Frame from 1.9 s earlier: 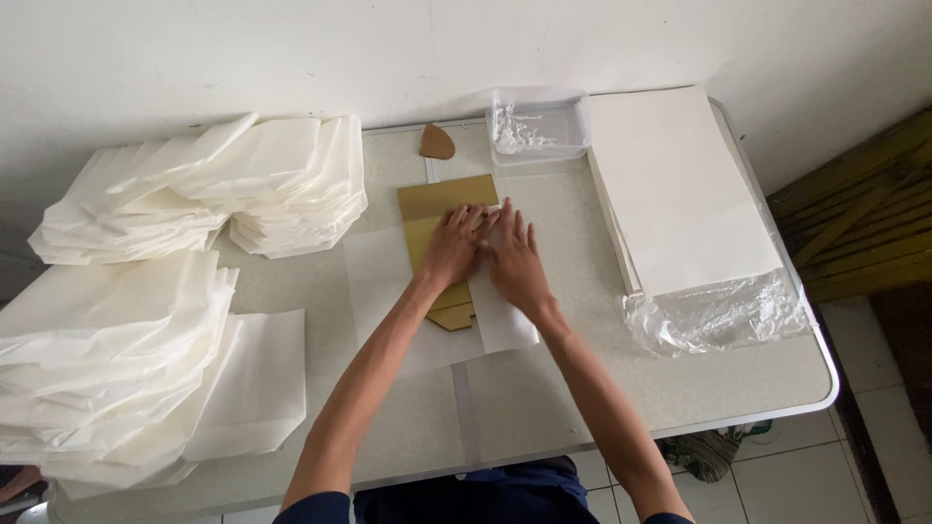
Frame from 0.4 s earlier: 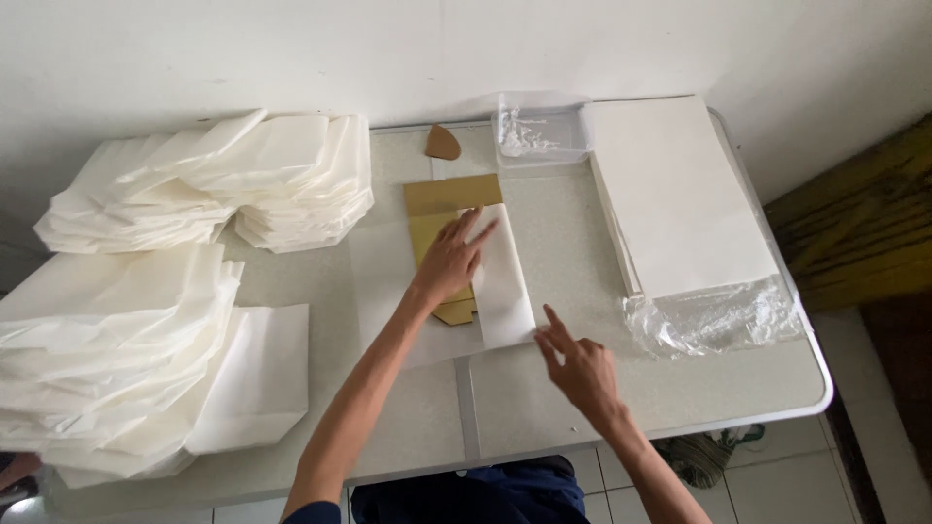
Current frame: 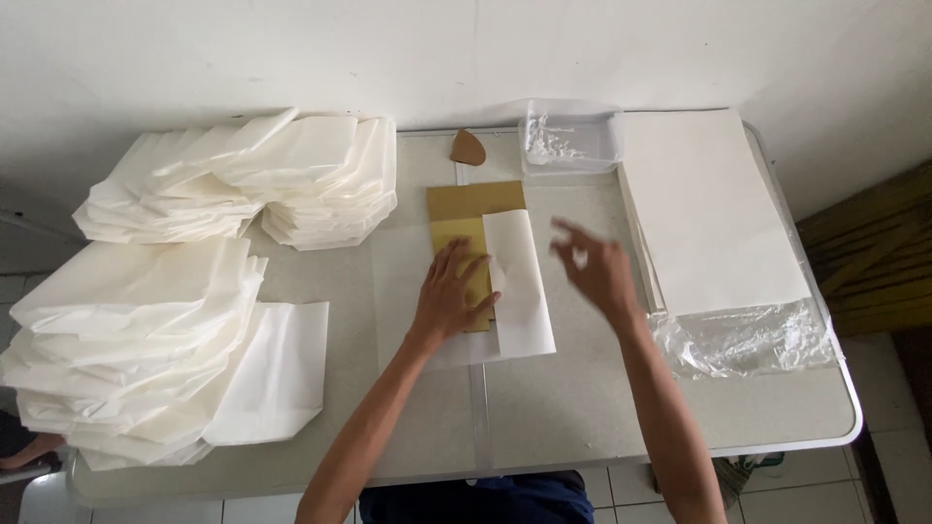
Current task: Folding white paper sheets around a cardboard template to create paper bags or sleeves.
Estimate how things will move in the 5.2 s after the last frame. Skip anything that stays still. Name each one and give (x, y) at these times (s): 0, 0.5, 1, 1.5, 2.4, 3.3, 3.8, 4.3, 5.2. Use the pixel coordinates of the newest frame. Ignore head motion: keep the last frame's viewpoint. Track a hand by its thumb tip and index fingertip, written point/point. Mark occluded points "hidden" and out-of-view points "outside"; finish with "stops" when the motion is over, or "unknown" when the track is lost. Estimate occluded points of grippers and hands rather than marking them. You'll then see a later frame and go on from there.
left hand: (498, 297)/(490, 259) (493, 300)/(485, 261) (492, 301)/(485, 262) (496, 298)/(487, 261) (499, 299)/(486, 261) (497, 300)/(489, 267) (495, 300)/(488, 268) (495, 303)/(474, 250) (494, 301)/(469, 240)
right hand: (553, 245)/(548, 220) (542, 171)/(543, 152) (548, 169)/(544, 150) (553, 182)/(546, 154) (506, 258)/(486, 237) (518, 266)/(491, 257) (507, 252)/(482, 229) (509, 289)/(489, 256) (515, 283)/(486, 257)

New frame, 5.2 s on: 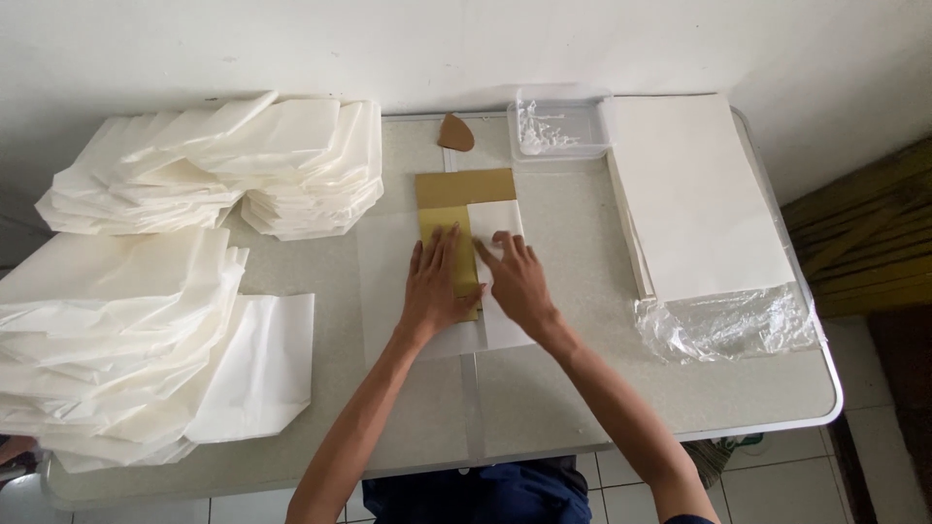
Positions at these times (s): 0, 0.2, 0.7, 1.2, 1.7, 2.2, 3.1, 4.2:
right hand: (506, 270)/(476, 244) (502, 281)/(478, 255) (516, 259)/(485, 241) (544, 165)/(543, 138) (544, 154)/(544, 146) (552, 159)/(554, 127) (508, 245)/(482, 253) (515, 247)/(483, 262)

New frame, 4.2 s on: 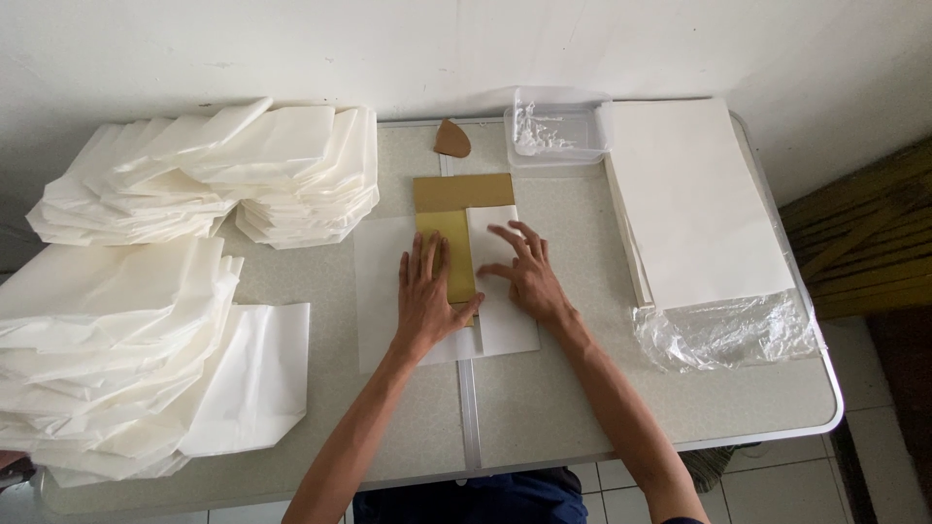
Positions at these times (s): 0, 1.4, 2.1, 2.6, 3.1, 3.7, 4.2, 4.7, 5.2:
left hand: (484, 300)/(447, 244) (484, 301)/(451, 247) (481, 294)/(462, 255) (476, 290)/(460, 251) (484, 309)/(461, 251) (490, 321)/(463, 250) (490, 322)/(463, 250) (466, 283)/(477, 262) (465, 282)/(476, 261)
right hand: (513, 258)/(480, 273) (516, 230)/(476, 216) (541, 159)/(540, 152) (548, 163)/(544, 137) (497, 265)/(479, 262) (508, 272)/(477, 284) (512, 270)/(477, 283) (506, 276)/(475, 298) (498, 293)/(472, 319)

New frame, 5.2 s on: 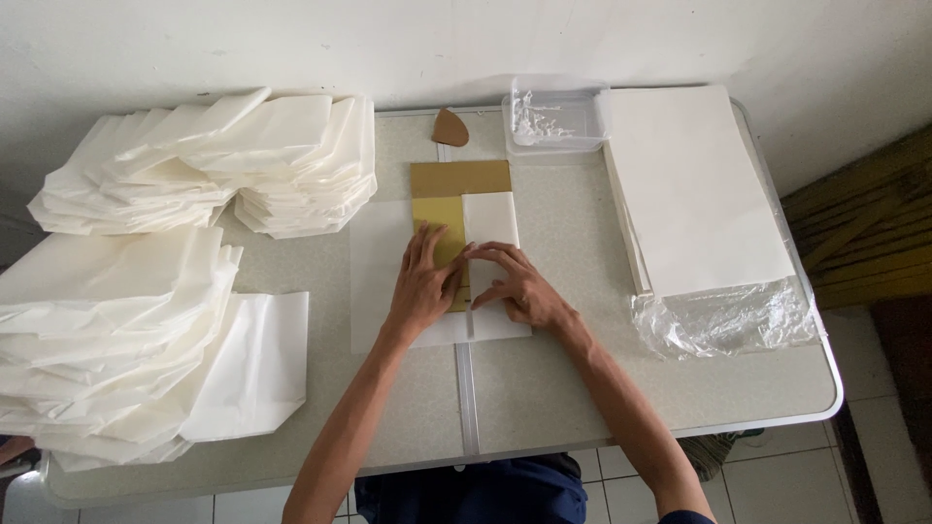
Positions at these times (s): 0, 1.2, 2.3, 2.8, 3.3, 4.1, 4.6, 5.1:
left hand: (462, 271)/(473, 249) (458, 270)/(457, 231) (459, 269)/(453, 232) stops
right hand: (494, 280)/(469, 306) (539, 148)/(538, 136) (527, 149)/(535, 131) (494, 272)/(477, 272) (499, 279)/(476, 298) (493, 304)/(470, 324) (514, 340)/(469, 329) (492, 291)/(465, 310)

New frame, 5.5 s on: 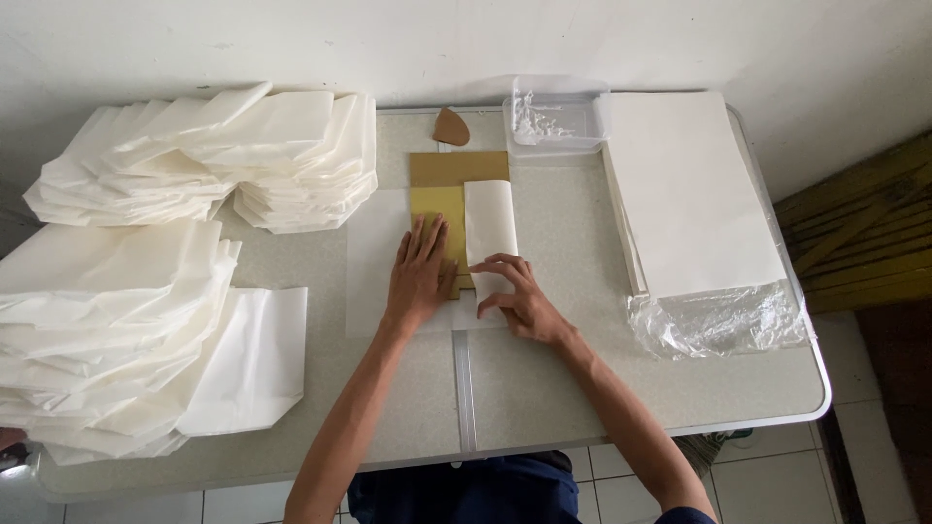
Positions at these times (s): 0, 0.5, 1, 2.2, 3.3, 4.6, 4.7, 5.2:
white paper sheet: (437, 258) (436, 257) (437, 257) (444, 263) (474, 259) stops
left hand: (455, 262)/(449, 225) (467, 265)/(449, 225) (470, 268)/(449, 226) (385, 262)/(354, 251) (438, 258)/(390, 226) (478, 283)/(466, 238) stops
right hand: (498, 298)/(476, 317) (492, 291)/(473, 308) (495, 288)/(471, 309) (489, 266)/(510, 215) stops

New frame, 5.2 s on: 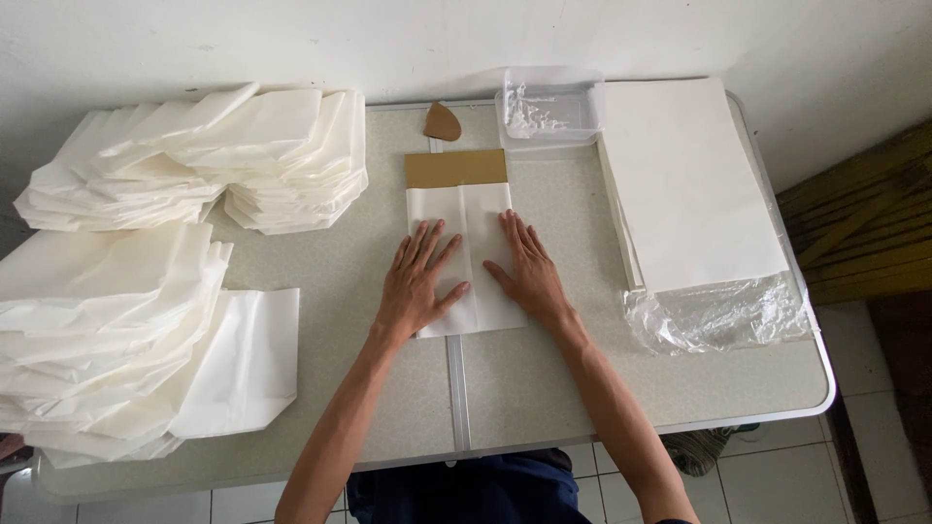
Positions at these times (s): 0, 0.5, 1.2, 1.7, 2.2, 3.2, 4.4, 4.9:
left hand: (469, 285)/(461, 239) (470, 284)/(462, 237) (471, 288)/(461, 236) (468, 286)/(459, 236) (469, 233)/(463, 198) (515, 331)/(476, 284) (461, 271)/(443, 225) (466, 315)/(443, 249)

